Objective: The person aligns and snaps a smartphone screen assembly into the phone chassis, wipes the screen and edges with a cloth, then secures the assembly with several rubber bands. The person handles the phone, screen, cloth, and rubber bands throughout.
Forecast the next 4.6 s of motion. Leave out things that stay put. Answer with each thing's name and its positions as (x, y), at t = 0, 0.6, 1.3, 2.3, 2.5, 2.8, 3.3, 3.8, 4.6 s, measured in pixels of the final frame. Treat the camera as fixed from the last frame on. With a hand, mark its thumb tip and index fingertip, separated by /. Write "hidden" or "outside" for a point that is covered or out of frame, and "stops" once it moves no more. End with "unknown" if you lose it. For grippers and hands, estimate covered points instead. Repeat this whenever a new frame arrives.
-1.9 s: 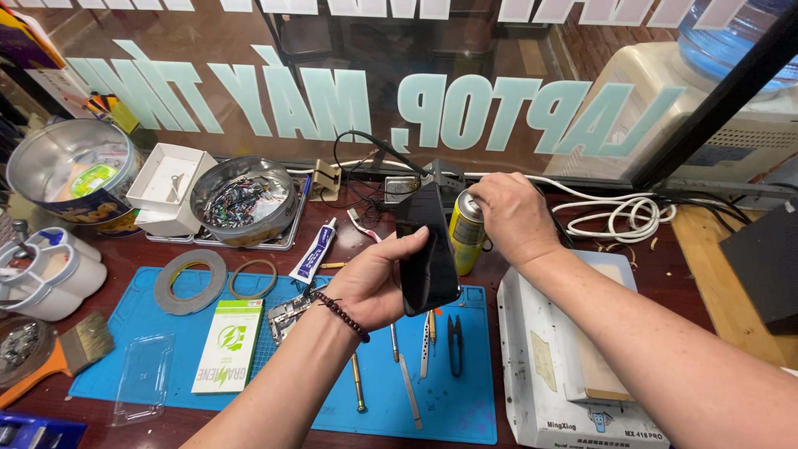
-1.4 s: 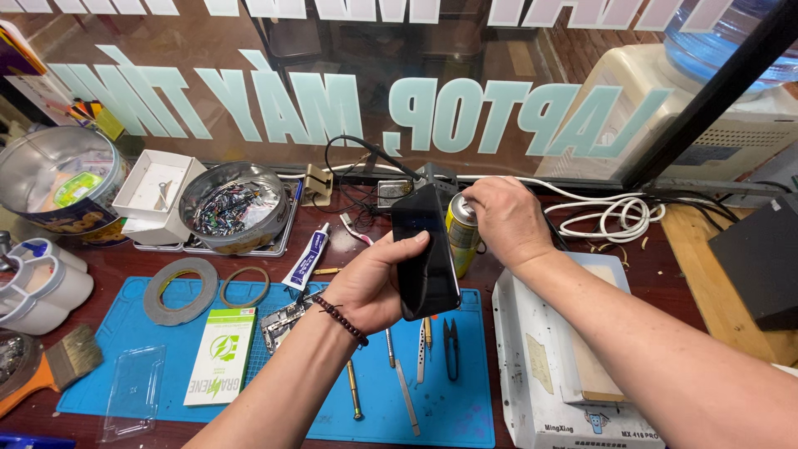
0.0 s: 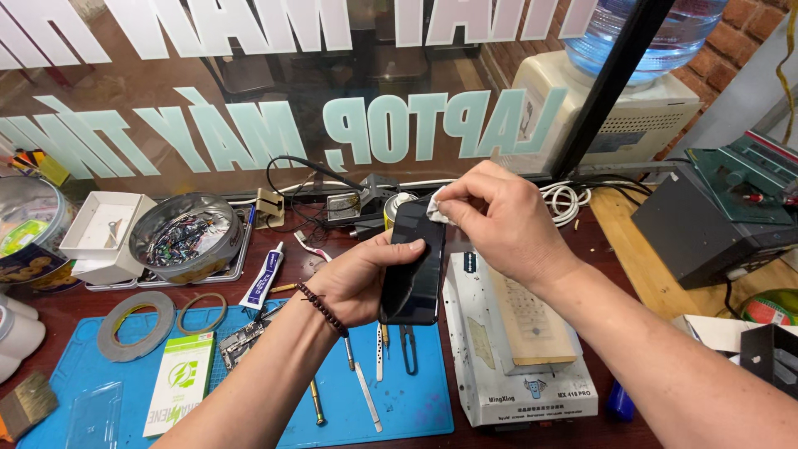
black smartphone screen assembly: (414, 262) (404, 272) (354, 243) (359, 248) (368, 244) (376, 238) (398, 237) (415, 233) (427, 229)
small white wiping cloth: (439, 207) (427, 241) (408, 207) (400, 218) (391, 249) (408, 234) (435, 247) (459, 227) (437, 255)
left hand: (417, 243)/(429, 236) (411, 253)/(418, 246) (343, 237)/(357, 235) (357, 242)/(376, 239) (366, 240)/(382, 240) (375, 236)/(391, 235) (400, 232)/(414, 229) (417, 229)/(439, 229) (422, 227)/(440, 230)
right hand: (438, 216)/(438, 211) (430, 238)/(430, 233) (408, 203)/(406, 200) (409, 213)/(403, 205) (400, 244)/(395, 238) (411, 231)/(407, 226) (441, 241)/(441, 236) (460, 220)/(459, 216) (443, 270)/(440, 257)

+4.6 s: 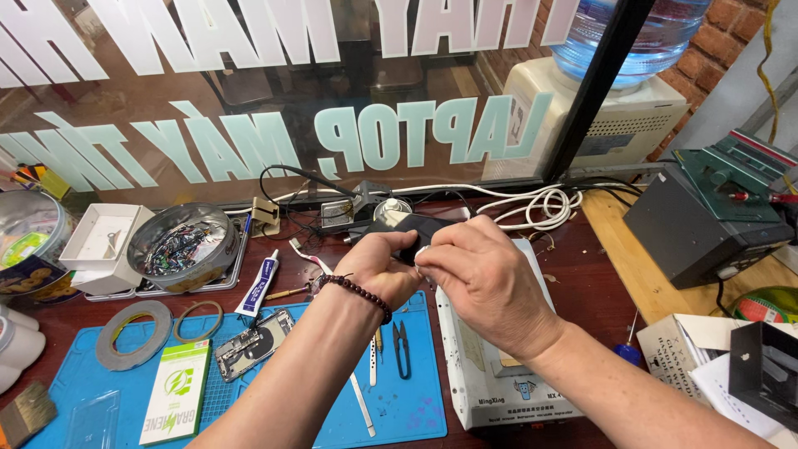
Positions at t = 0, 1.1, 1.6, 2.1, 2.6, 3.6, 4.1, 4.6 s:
black smartphone screen assembly: (418, 234) (416, 228) (418, 234) (414, 241) (349, 271) (342, 254) (393, 249) (426, 256)
small white wiping cloth: (421, 258) (463, 224) (469, 222) (450, 251) (443, 229) (391, 210) (397, 207) (437, 217)
left hand: (413, 232)/(431, 235) (415, 225)/(432, 220) (417, 232)/(428, 228) (418, 239)/(424, 238) (358, 275)/(354, 261) (311, 252)/(324, 245) (367, 249)/(384, 239) (405, 249)/(420, 240)
right hand: (427, 273)/(425, 261) (471, 221)/(463, 212) (474, 232)/(474, 221) (445, 271)/(445, 253) (441, 218)/(438, 213) (394, 204)/(394, 200) (399, 214)/(395, 203) (440, 221)/(436, 211)

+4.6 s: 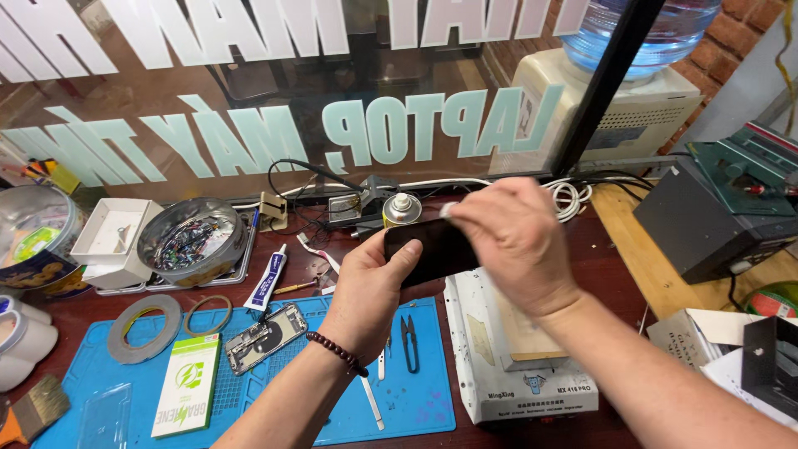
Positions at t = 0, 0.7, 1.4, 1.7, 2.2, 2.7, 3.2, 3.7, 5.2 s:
black smartphone screen assembly: (436, 251) (471, 239) (461, 256) (458, 262) (460, 280) (457, 294) (463, 298) (464, 301) (477, 284)
small white wiping cloth: (449, 211) (493, 268) (500, 268) (495, 273) (496, 264) (494, 277) (497, 280) (496, 283) (519, 263)
left hand: (415, 243)/(430, 234) (458, 281)/(482, 244) (430, 257)/(440, 256) (426, 250)/(435, 257) (422, 237)/(429, 242) (420, 236)/(423, 241) (406, 235)/(427, 239) (426, 239)/(433, 248) (451, 220)/(464, 211)
right hand: (451, 216)/(448, 205) (502, 237)/(481, 236) (496, 236)/(475, 249) (489, 247)/(470, 257) (492, 239)/(473, 248) (482, 254)/(468, 260) (481, 254)/(467, 260) (480, 257)/(468, 267) (488, 219)/(476, 215)

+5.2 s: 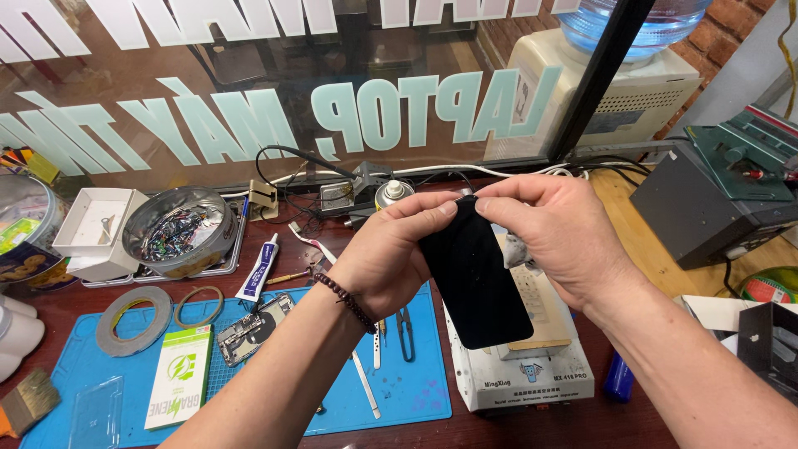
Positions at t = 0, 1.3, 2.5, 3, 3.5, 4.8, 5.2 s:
black smartphone screen assembly: (473, 272) (458, 270) (449, 235) (449, 234) (462, 235) (473, 231) (450, 237)
small white wiping cloth: (515, 251) (496, 244) (533, 250) (534, 247) (542, 250) (558, 255) (549, 296)
left hand: (445, 207)/(459, 198) (435, 207)/(444, 198) (379, 221)/(388, 215) (380, 220)/(386, 216) (382, 224)/(398, 215) (408, 214)/(418, 203) (412, 195)/(418, 186)
right hand: (483, 205)/(471, 201) (466, 211)/(462, 205) (498, 212)/(505, 215) (498, 209)/(501, 213) (509, 211)/(510, 216) (530, 211)/(527, 217) (509, 245)/(504, 250)

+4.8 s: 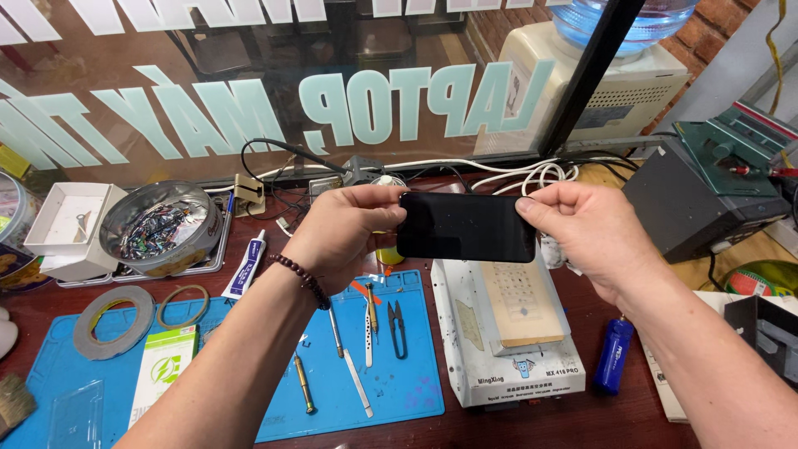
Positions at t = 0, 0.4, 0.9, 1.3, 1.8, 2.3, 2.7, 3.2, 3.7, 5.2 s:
black smartphone screen assembly: (466, 227) (443, 234) (454, 270) (458, 276) (460, 265) (453, 264) (452, 266) (359, 261) (338, 255) (405, 224)
small white wiping cloth: (551, 251) (543, 292) (509, 253) (510, 253) (518, 251) (522, 254) (508, 260) (415, 197) hidden (431, 208)
left hand: (401, 210)/(411, 199) (405, 191)/(411, 182) (448, 224)/(444, 212) (450, 226)/(444, 216) (433, 213)/(437, 204) (426, 214)/(421, 207) (418, 210)/(413, 210) (345, 237)/(351, 241) (331, 215)/(333, 216) (404, 181)/(403, 169)
right hand: (524, 207)/(520, 213) (503, 241)/(498, 246) (464, 213)/(459, 203) (469, 217)/(467, 209) (486, 207)/(484, 199) (489, 213)/(486, 208) (476, 218)/(474, 207) (417, 181)/(410, 178) (394, 186)/(391, 180) (429, 199)/(431, 193)

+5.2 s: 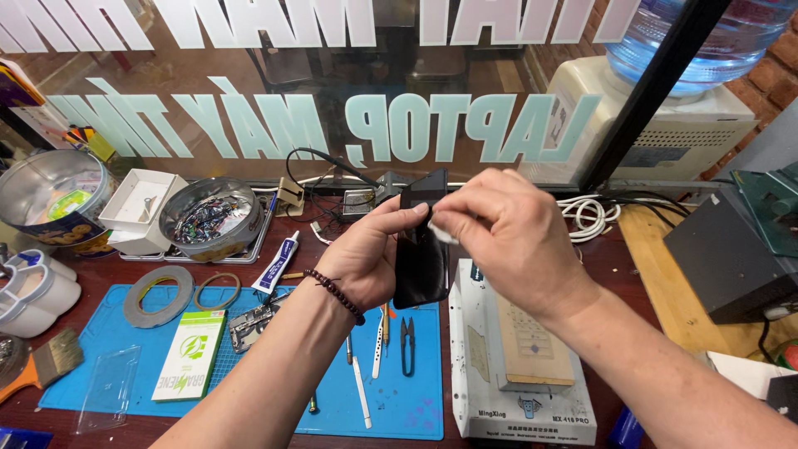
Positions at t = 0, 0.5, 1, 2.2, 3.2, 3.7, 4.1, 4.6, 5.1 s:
black smartphone screen assembly: (421, 242) (411, 236) (414, 243) (363, 256) (360, 246) (359, 242) (373, 237) (333, 239) (342, 242)
small white wiping cloth: (443, 231) (430, 274) (434, 284) (426, 204) (418, 196) (373, 260) (473, 221) hidden hidden
left hand: (424, 201)/(426, 189) (411, 203)/(419, 190) (415, 210)/(426, 210) (321, 218)/(351, 217) (314, 226)/(366, 220) (332, 226)/(372, 214) (341, 220)/(388, 208) (308, 210)/(341, 220) (323, 207)/(360, 219)
right hand: (442, 222)/(445, 217) (419, 261)/(426, 256) (434, 274)/(440, 272) (432, 200)/(428, 195) (418, 189)/(417, 178) (378, 263)/(366, 246) (475, 213)/(471, 202) (416, 200)/(411, 196) (417, 205)/(412, 200)

